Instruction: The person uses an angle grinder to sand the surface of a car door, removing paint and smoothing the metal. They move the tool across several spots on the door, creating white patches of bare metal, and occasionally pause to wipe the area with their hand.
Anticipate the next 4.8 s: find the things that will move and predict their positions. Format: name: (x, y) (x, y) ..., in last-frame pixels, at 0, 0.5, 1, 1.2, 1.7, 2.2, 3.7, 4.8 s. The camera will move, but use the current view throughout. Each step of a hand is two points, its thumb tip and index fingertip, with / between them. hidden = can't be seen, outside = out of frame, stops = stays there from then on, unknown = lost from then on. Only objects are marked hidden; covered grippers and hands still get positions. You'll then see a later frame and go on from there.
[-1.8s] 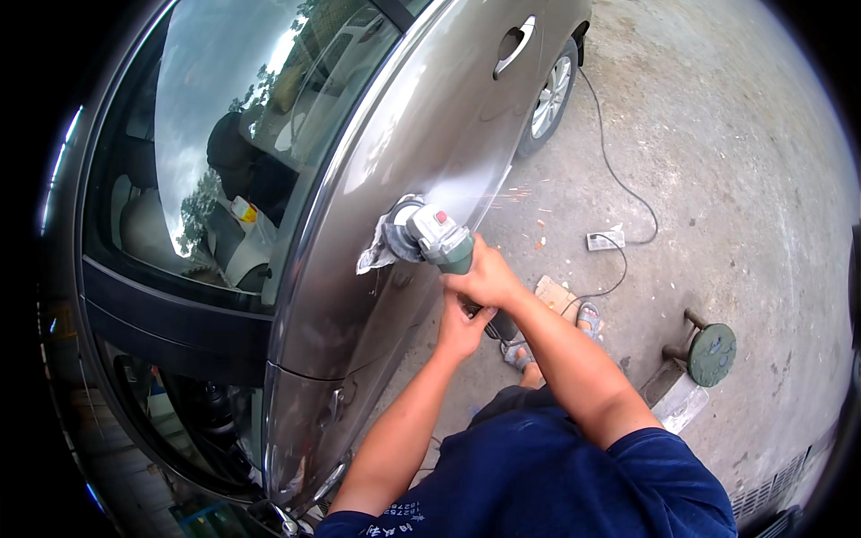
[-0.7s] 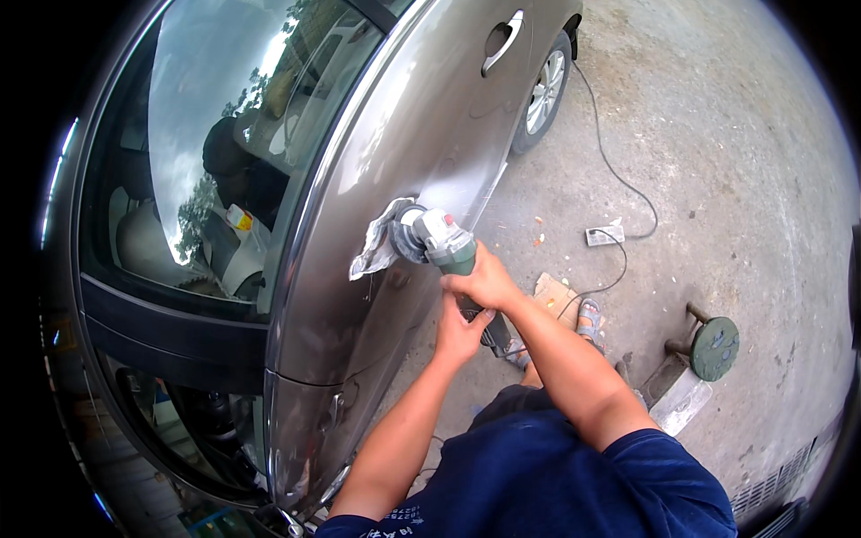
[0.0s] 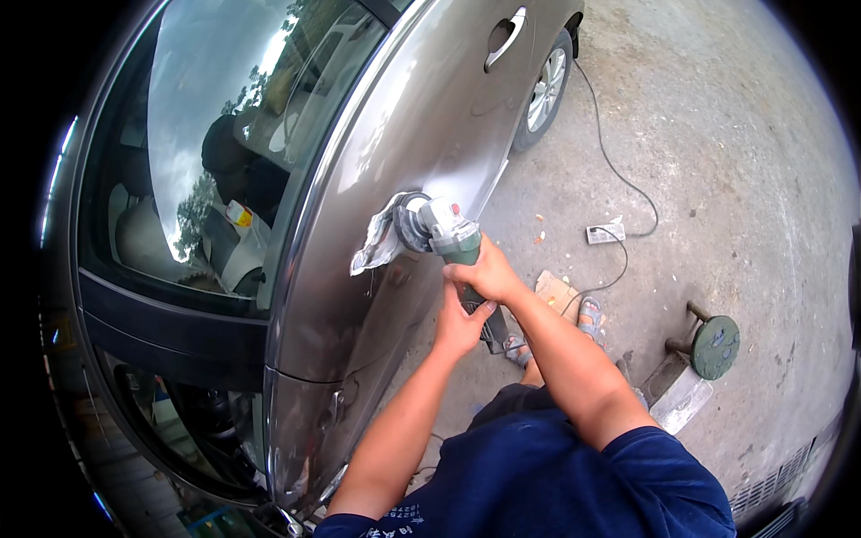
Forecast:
green and silver angle grinder: (452, 234) (444, 257) (440, 252) (440, 262) (437, 259) (432, 260) (421, 293) (419, 296)
left hand: (498, 305)/(455, 275) (489, 316)/(447, 284) (487, 319)/(446, 288) (487, 323)/(450, 295) (483, 325)/(449, 293) (482, 325)/(452, 295) (478, 341)/(451, 316) (475, 347)/(448, 323)
right hand: (447, 273)/(458, 242) (443, 289)/(454, 254) (439, 288)/(452, 253) (439, 296)/(452, 261) (436, 299)/(452, 263) (433, 303)/(448, 263) (427, 327)/(440, 289) (425, 333)/(438, 294)

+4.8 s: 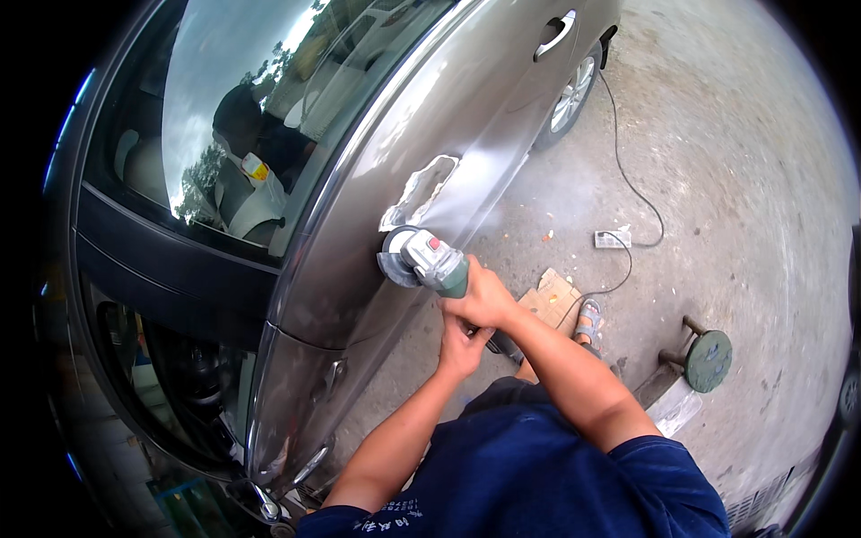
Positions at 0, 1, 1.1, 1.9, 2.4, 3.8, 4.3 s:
green and silver angle grinder: (441, 265) (449, 264) (449, 265) (454, 254) (452, 254) (468, 228) (467, 231)
left hand: (492, 324)/(466, 297) (491, 324)/(465, 301) (491, 324)/(465, 299) (494, 320)/(468, 287) (495, 320)/(469, 290) (505, 299)/(480, 268) (507, 300)/(476, 266)
right hand: (446, 301)/(461, 264) (448, 300)/(464, 265) (449, 299)/(465, 264) (455, 290)/(472, 257) (453, 291)/(471, 259) (467, 268)/(485, 237) (467, 268)/(484, 236)

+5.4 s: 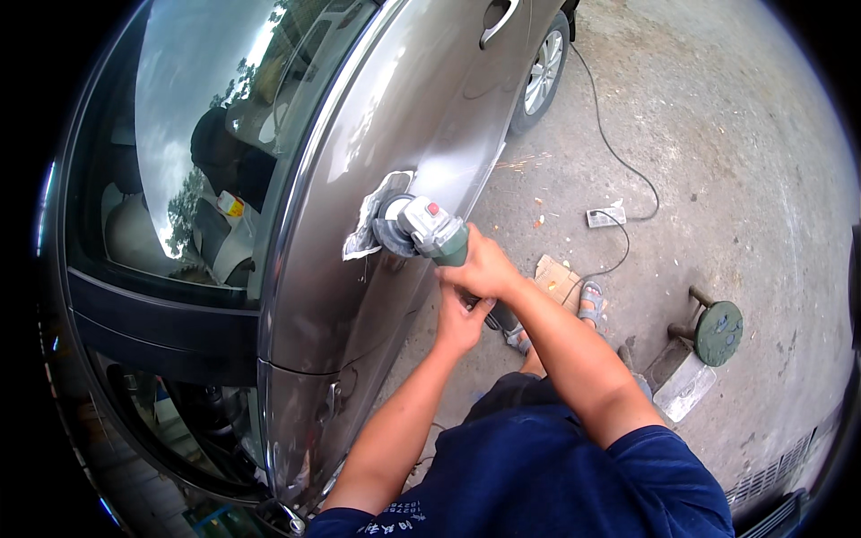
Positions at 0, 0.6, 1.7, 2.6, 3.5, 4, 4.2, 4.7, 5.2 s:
green and silver angle grinder: (439, 233) (447, 221) (442, 228) (430, 221) (450, 210) (449, 210) (445, 217) (446, 218) (438, 220)
left hand: (492, 299)/(460, 267) (493, 293)/(459, 261) (496, 290)/(456, 257) (490, 285)/(462, 259) (495, 282)/(465, 254) (493, 282)/(459, 249) (496, 284)/(459, 251) (495, 285)/(459, 252) (490, 291)/(462, 262)
right hand: (442, 273)/(458, 234) (446, 265)/(462, 229) (446, 264)/(461, 226) (439, 263)/(453, 223) (448, 252)/(465, 217) (447, 251)/(463, 217) (447, 253)/(461, 219) (448, 254)/(463, 219) (441, 266)/(456, 226)

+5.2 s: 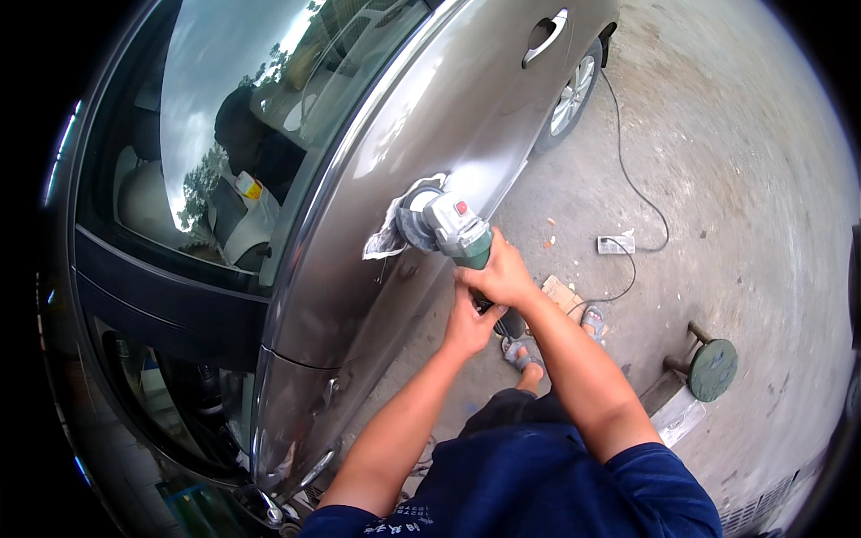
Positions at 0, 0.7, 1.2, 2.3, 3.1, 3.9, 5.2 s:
green and silver angle grinder: (460, 230) (437, 256) (429, 279) (414, 289) (440, 282) (428, 290) (444, 281)
left hand: (501, 306)/(477, 274) (492, 324)/(467, 294) (493, 331)/(467, 303) (483, 344)/(459, 315) (486, 344)/(462, 317) (482, 348)/(455, 317) (490, 341)/(466, 315)
right hand: (459, 276)/(477, 238) (443, 302)/(459, 261) (442, 313)/(455, 272) (429, 327)/(443, 284) (442, 322)/(460, 284) (435, 328)/(450, 290) (445, 318)/(463, 280)

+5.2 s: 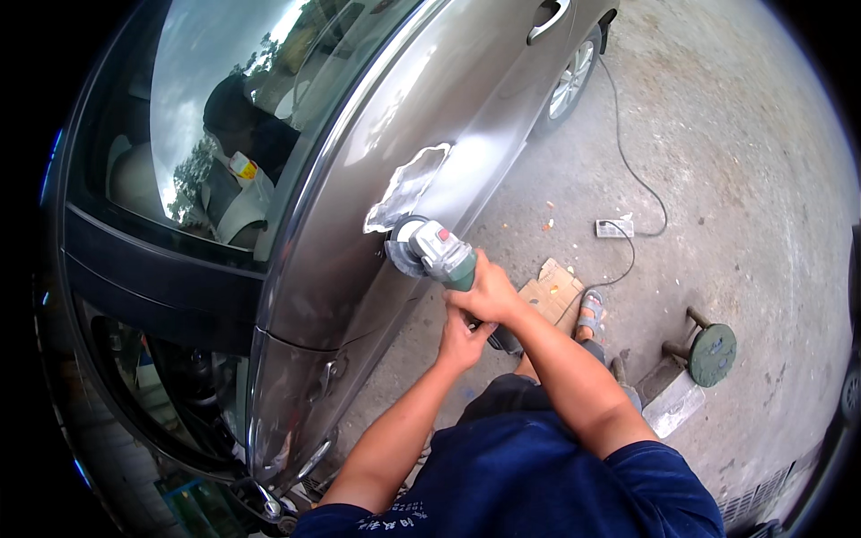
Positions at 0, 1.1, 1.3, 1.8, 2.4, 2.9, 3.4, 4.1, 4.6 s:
green and silver angle grinder: (447, 257) (449, 249) (447, 254) (460, 228) (449, 251) (471, 261) (549, 288) (564, 260) (559, 251)
left hand: (494, 319)/(469, 293) (498, 313)/(472, 281) (497, 312)/(473, 285) (504, 300)/(479, 271) (500, 309)/(475, 283) (502, 332)/(482, 302) (427, 301)/(420, 262) (468, 177)/(452, 143) (467, 166)/(453, 133)
right hand: (449, 295)/(467, 256) (454, 286)/(470, 250) (452, 288)/(467, 250) (459, 270)/(478, 235) (456, 286)/(471, 248) (469, 300)/(488, 265) (537, 308)/(550, 288) (552, 279)/(561, 265) (548, 267)/(556, 252)

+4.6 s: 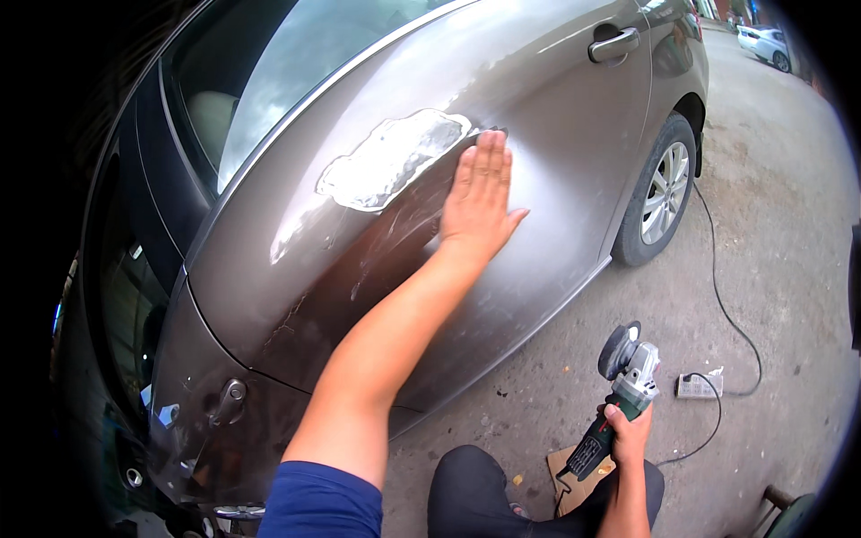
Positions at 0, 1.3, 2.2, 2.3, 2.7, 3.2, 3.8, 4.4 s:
green and silver angle grinder: (632, 386) (621, 392) (610, 379) (609, 376) (538, 376) (381, 388) (367, 334) (364, 337)
left hand: (522, 217)/(506, 156) (452, 265)/(418, 206) (477, 301)/(451, 249) (478, 310)/(456, 261) (505, 464)/(501, 409) outside/(406, 451) (359, 481)/(381, 412) (356, 481)/(378, 413)
right hand: (610, 408)/(627, 389) (598, 417)/(618, 392) (589, 413)/(607, 382) (588, 411)/(606, 380) (513, 418)/(544, 380) (331, 439)/(405, 407) (314, 374)/(383, 353) (318, 379)/(382, 350)

